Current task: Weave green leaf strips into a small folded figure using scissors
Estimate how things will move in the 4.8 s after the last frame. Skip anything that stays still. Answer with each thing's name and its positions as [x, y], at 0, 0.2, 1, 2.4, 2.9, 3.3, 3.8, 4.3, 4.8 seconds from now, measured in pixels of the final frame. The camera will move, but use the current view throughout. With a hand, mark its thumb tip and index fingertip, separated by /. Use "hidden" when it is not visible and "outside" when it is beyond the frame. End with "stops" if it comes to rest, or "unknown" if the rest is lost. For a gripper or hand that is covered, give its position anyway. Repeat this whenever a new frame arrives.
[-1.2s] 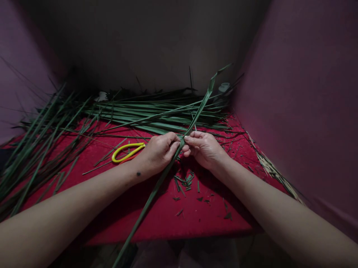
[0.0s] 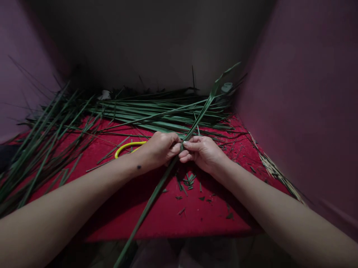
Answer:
left hand: [179, 145]/[176, 152] [180, 149]/[174, 155] [178, 149]/[174, 153] [178, 148]/[176, 154] [178, 149]/[171, 156] [177, 148]/[174, 152] [176, 151]/[174, 159] [175, 148]/[173, 152] [178, 151]/[175, 152]
right hand: [183, 145]/[188, 143] [183, 148]/[187, 146] [183, 148]/[187, 147] [180, 150]/[182, 148] [180, 151]/[183, 151] [179, 152]/[182, 151] [178, 153]/[180, 153] [179, 150]/[181, 147] [179, 147]/[179, 144]

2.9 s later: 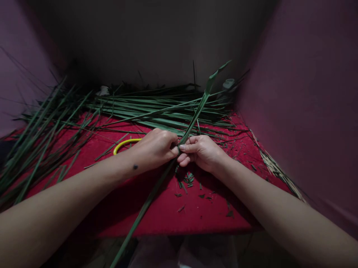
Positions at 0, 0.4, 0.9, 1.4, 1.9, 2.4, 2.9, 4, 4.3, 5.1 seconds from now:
left hand: [178, 146]/[171, 153] [177, 145]/[174, 149] [176, 148]/[174, 156] [175, 145]/[173, 149] [178, 148]/[175, 149] [181, 143]/[174, 146] [182, 131]/[173, 143] [176, 145]/[172, 147] [174, 148]/[171, 150] [179, 143]/[181, 146]
right hand: [180, 149]/[183, 148] [179, 149]/[182, 148] [178, 150]/[180, 150] [179, 147]/[181, 144] [179, 144]/[180, 141] [182, 141]/[181, 140] [172, 150]/[176, 151] [173, 151]/[177, 150] [172, 155]/[176, 153] [175, 152]/[176, 151]

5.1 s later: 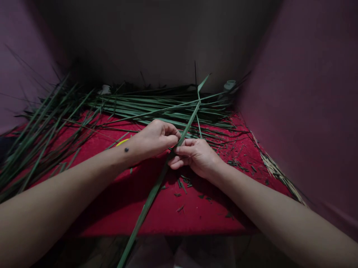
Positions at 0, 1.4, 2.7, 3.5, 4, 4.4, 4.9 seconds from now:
long green leaf strip: [178, 145] [177, 144] [185, 143] [186, 144] [187, 145] [187, 144] [188, 142]
left hand: [180, 142]/[182, 145] [182, 133]/[181, 136] [190, 148]/[179, 152] [190, 151]/[180, 153] [186, 157]/[178, 158] [188, 149]/[181, 153] [188, 150]/[180, 153]
right hand: [175, 152]/[177, 150] [172, 152]/[176, 147] [190, 133]/[193, 133] [188, 136]/[192, 135] [190, 136]/[197, 136] [185, 139]/[193, 140] [189, 135]/[195, 136]

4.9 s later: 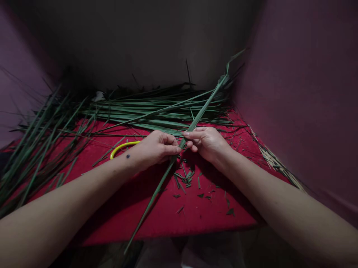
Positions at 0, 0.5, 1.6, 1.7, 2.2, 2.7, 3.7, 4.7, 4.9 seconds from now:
long green leaf strip: [183, 142] [187, 141] [187, 144] [187, 144] [187, 147] [186, 148] [168, 161] [171, 152] [172, 152]
left hand: [184, 150]/[176, 154] [190, 154]/[182, 160] [188, 153]/[176, 159] [188, 154]/[178, 161] [187, 155]/[176, 161] [185, 157]/[172, 161] [166, 170]/[149, 173] [175, 159]/[161, 166] [174, 161]/[159, 167]
right hand: [184, 135]/[190, 135] [194, 125]/[195, 124] [209, 112]/[211, 112] [213, 111]/[214, 110] [226, 105]/[227, 104] [232, 102]/[233, 101] [244, 100]/[246, 100] [185, 131]/[187, 134] [186, 131]/[189, 132]

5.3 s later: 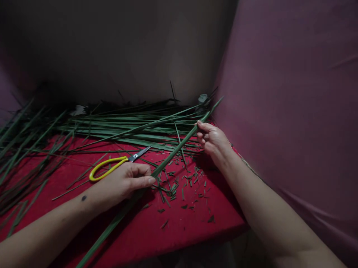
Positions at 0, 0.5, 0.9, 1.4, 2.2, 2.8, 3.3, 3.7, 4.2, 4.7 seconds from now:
long green leaf strip: [158, 171] [158, 173] [162, 163] [159, 164] [158, 164] [161, 164] [160, 163] [164, 157] [168, 148] [168, 150]
scissors with yellow and red handles: [125, 160] [125, 160] [125, 160] [125, 160] [125, 160] [125, 160] [125, 160] [127, 164] [133, 163] [142, 162]
left hand: [160, 179]/[142, 185] [160, 180]/[143, 187] [162, 175]/[150, 184] [160, 173]/[152, 179] [159, 173]/[154, 178] [158, 182]/[151, 184] [159, 180]/[149, 188] [126, 167]/[116, 171] unknown
right hand: [197, 123]/[198, 125] [207, 115]/[206, 119] [162, 150]/[166, 155] [159, 154]/[168, 159] [158, 164]/[162, 163] [163, 157]/[168, 157] [161, 158]/[168, 157] [166, 153]/[172, 152] [166, 151]/[173, 150] [171, 143]/[176, 143]

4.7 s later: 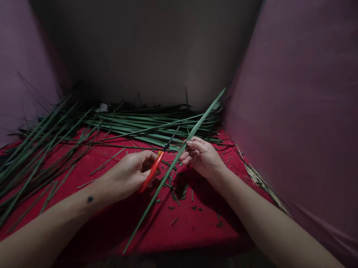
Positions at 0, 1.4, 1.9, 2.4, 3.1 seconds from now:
long green leaf strip: [182, 150] [190, 139] stops
scissors with yellow and red handles: [159, 159] [170, 160] stops
left hand: [162, 174]/[159, 173] [162, 173]/[161, 174] [163, 179]/[162, 175] [159, 180]/[162, 175] [158, 180]/[163, 174]

